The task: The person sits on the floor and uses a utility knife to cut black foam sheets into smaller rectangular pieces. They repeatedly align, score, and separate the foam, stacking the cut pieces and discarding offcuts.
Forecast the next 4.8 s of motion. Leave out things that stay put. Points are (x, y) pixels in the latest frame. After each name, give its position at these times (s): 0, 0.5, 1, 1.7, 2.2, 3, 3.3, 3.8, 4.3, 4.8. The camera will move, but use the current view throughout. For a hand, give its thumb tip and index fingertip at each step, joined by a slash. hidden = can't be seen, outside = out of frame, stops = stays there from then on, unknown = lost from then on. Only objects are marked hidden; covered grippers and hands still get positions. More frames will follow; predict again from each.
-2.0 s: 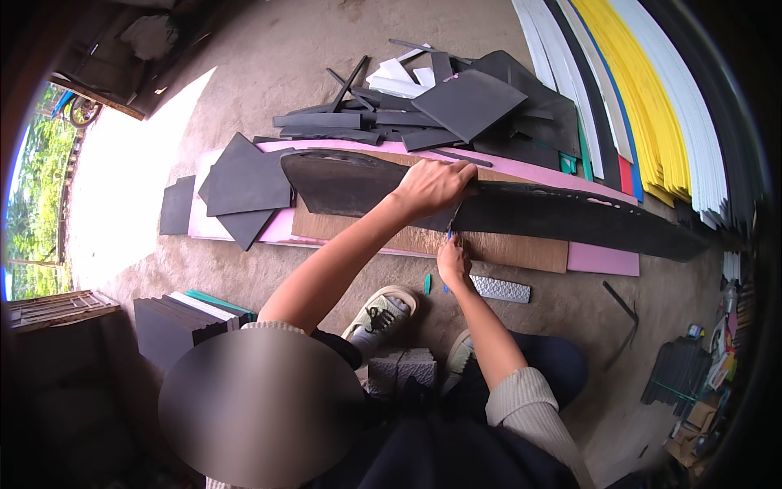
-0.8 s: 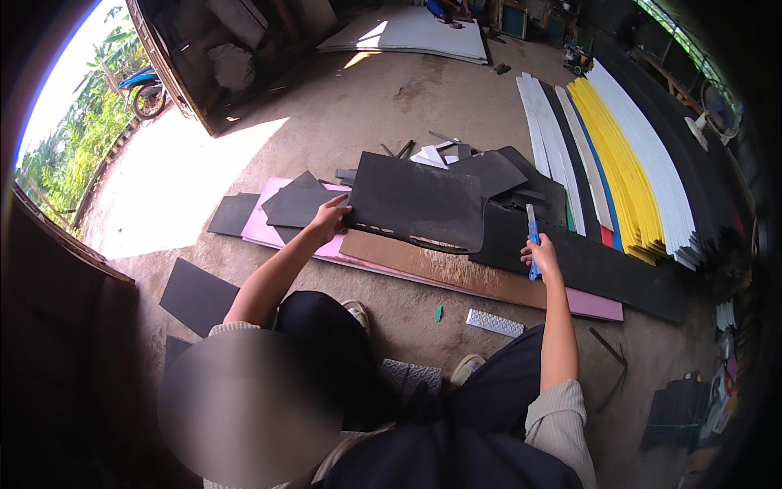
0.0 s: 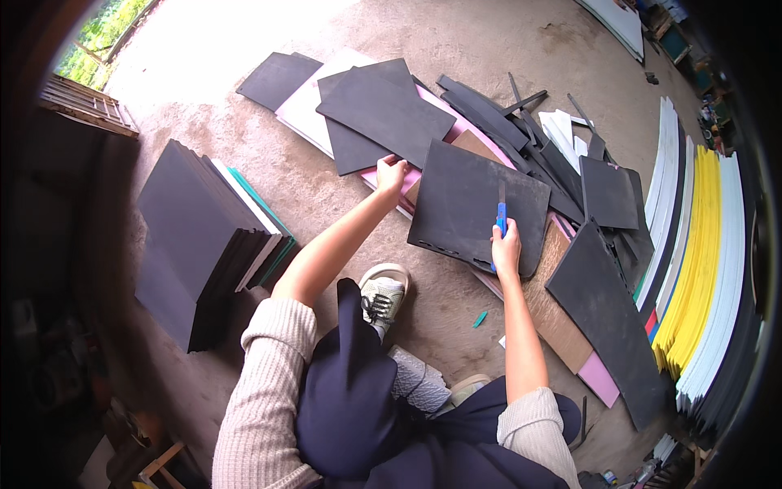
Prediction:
blue utility knife: (501, 218) (502, 224) (562, 268) (554, 286) stops
black foam piece with ragged edge: (477, 208) (477, 221) (469, 254) stops
black rectangular foam template: (386, 110) (389, 92) (477, 199) (471, 207) stops
left hand: (406, 160)/(394, 156) (348, 121)/(338, 114) (411, 151)/(397, 147) (413, 205)/(404, 186) (416, 202)/(411, 182) (411, 202)/(409, 165) (407, 197)/(443, 161) (407, 194)/(443, 160) (407, 195)/(418, 146) (414, 197)/(407, 170)
right hand: (497, 224)/(503, 219) (496, 227)/(504, 223) (553, 274)/(560, 275) (524, 230)/(536, 219) (521, 240)/(533, 230) (516, 238)/(527, 230) (512, 240)/(524, 231) (512, 235)/(523, 228) stops

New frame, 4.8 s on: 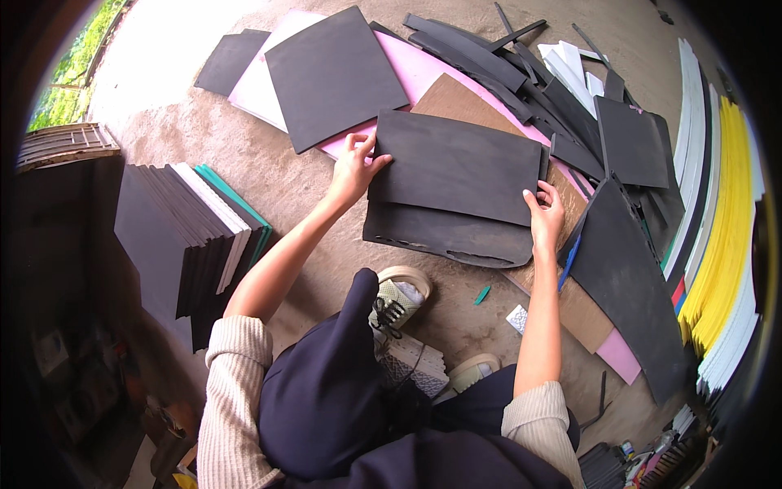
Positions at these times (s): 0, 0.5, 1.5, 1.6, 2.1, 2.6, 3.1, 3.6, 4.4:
blue utility knife: (569, 259) (569, 259) (577, 254) (573, 257) (579, 222) (552, 183) (546, 178) (530, 300) (540, 175)
left hand: (389, 159)/(378, 128) (523, 179)/(536, 144) (514, 190)/(530, 148) (515, 191)/(531, 149) (517, 193)/(530, 150) (524, 195)/(533, 151) (524, 188)/(531, 149) (525, 187)/(534, 148) unknown
right hand: (524, 192)/(538, 183) (521, 191)/(536, 183) (561, 266)/(581, 260) (558, 272)/(575, 263) (577, 212)/(557, 231) (544, 175)/(549, 174) (532, 158)/(535, 171) (525, 281)/(525, 287) (532, 155)/(530, 163)

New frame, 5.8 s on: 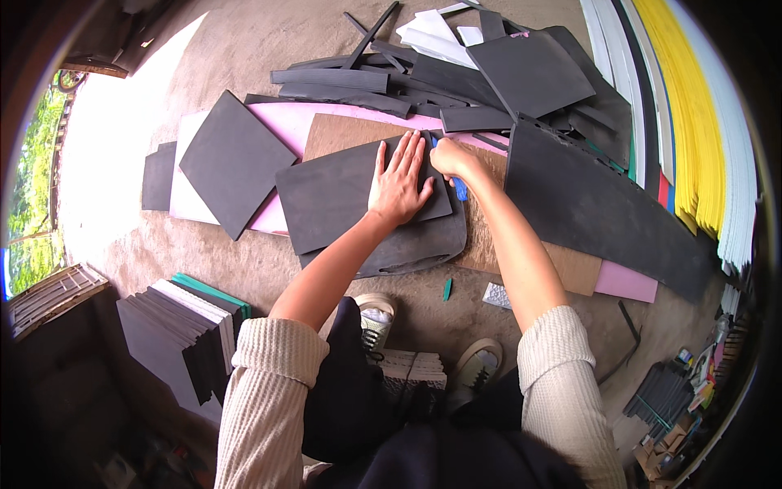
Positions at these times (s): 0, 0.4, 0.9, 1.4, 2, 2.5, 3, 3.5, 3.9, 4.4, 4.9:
blue utility knife: (447, 165) (471, 265) (469, 213) (507, 203) (654, 332) (554, 279) (537, 248) (502, 261) (498, 257) (484, 241) (475, 233)
black foam piece with ragged edge: (413, 242) (413, 242) (413, 242) (400, 208) (517, 397) (323, 273) (357, 273) (349, 275) (347, 277) (345, 277) (351, 269)
black rectangular foam template: (357, 192) (357, 192) (367, 188) (312, 126) (303, 157) stops
thin black foam offcut strip: hidden (450, 177) (450, 177) (470, 165) (606, 210) hidden hidden hidden hidden (505, 224) (505, 224)
left hand: (432, 179)/(422, 138) (430, 174)/(422, 135) (411, 227)/(395, 176) (325, 155)/(312, 125) (498, 138)/(472, 29) (447, 208)/(457, 173) (459, 209)/(463, 179) (454, 215)/(456, 186) (454, 217)/(458, 189) (454, 229)/(463, 206) (465, 215)/(471, 189)
right hand: (435, 153)/(445, 173) (463, 253)/(467, 257) (454, 208)/(470, 204) (477, 198)/(500, 193) (625, 295)/(652, 285) (546, 264)/(554, 252) (526, 259)/(528, 256) (491, 260)/(504, 253) (496, 262)/(498, 253) (485, 238)/(481, 250) (474, 235)/(471, 246)

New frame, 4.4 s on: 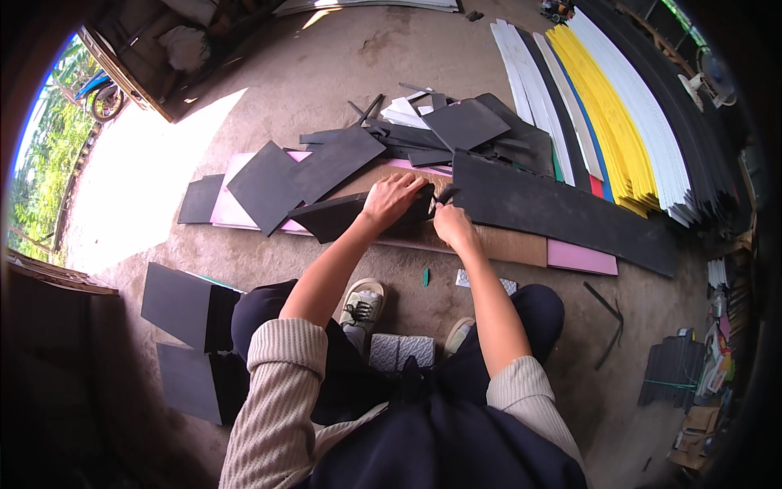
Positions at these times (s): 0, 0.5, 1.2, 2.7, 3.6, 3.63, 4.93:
blue utility knife: (440, 208) (443, 233) (491, 167) (428, 192) (424, 199) stops
black foam piece with ragged edge: (357, 211) (361, 199) (403, 151) (341, 164) stops
black rectangular foam template: (335, 163) (335, 163) (335, 163) (306, 180) (362, 194) stops
left hand: (419, 198)/(421, 182) (423, 184)/(423, 169) (355, 97)/(342, 95) (322, 215)/(315, 217) (325, 226)/(325, 215) (327, 225)/(326, 213) (340, 232)/(328, 208)
right hand: (440, 207)/(443, 224) (442, 235)/(443, 250) (478, 173)/(492, 180) (424, 207)/(438, 202) (393, 207)/(401, 194) (391, 206)/(399, 193) (388, 213)/(393, 193)

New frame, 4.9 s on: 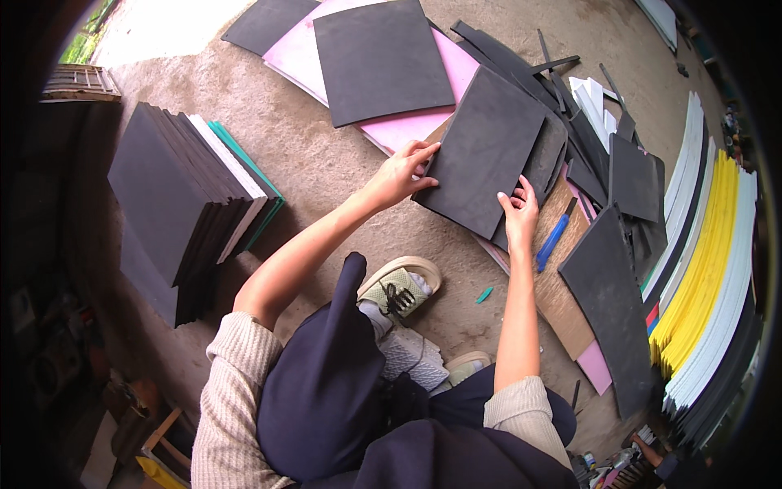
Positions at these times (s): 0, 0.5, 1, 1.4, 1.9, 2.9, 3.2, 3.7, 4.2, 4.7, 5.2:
left hand: (436, 185)/(442, 143) (436, 187)/(447, 145) (412, 209)/(447, 166) (422, 205)/(452, 164) (421, 204)/(453, 165) (421, 201)/(454, 163) (420, 202)/(450, 163) (471, 182)/(468, 157) (505, 172)/(519, 147) (502, 168)/(511, 151) (472, 212)/(503, 166)
right hand: (500, 195)/(520, 177) (498, 196)/(518, 178) (498, 195)/(517, 177) (506, 193)/(524, 175) (507, 194)/(526, 177) (508, 194)/(527, 176) (504, 191)/(525, 173) (496, 192)/(519, 178) (500, 204)/(518, 187) (540, 234)/(563, 231) (558, 247)/(542, 243)

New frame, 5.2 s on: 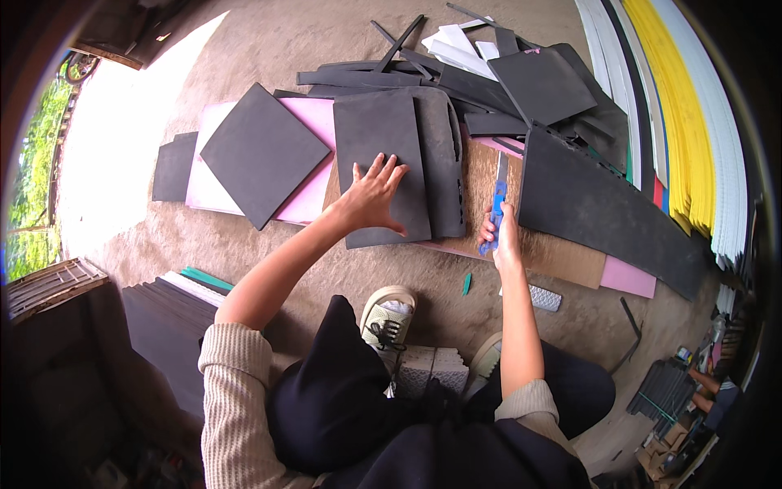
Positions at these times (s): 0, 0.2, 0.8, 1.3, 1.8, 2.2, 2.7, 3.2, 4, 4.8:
blue utility knife: (497, 205) (496, 213) (495, 211) (443, 136) (422, 123) (424, 139) (447, 265) (453, 190) (428, 168) (466, 310)
left hand: (402, 227)/(404, 169) (399, 244)/(407, 181) (391, 248)/(405, 186) (412, 205)/(403, 148) (404, 196)/(398, 120) (404, 196)/(398, 121) (403, 189)/(398, 115) (401, 193)/(395, 119) (404, 195)/(397, 120) (403, 192)/(391, 131)
right hand: (503, 202)/(487, 209) (501, 198)/(487, 220) (492, 209)/(485, 215) (435, 124)/(443, 125) (412, 106)/(422, 105) (416, 132)/(418, 141) (439, 253)/(447, 244) (445, 171)/(451, 172) (422, 152)/(425, 160) (455, 294)/(458, 297)

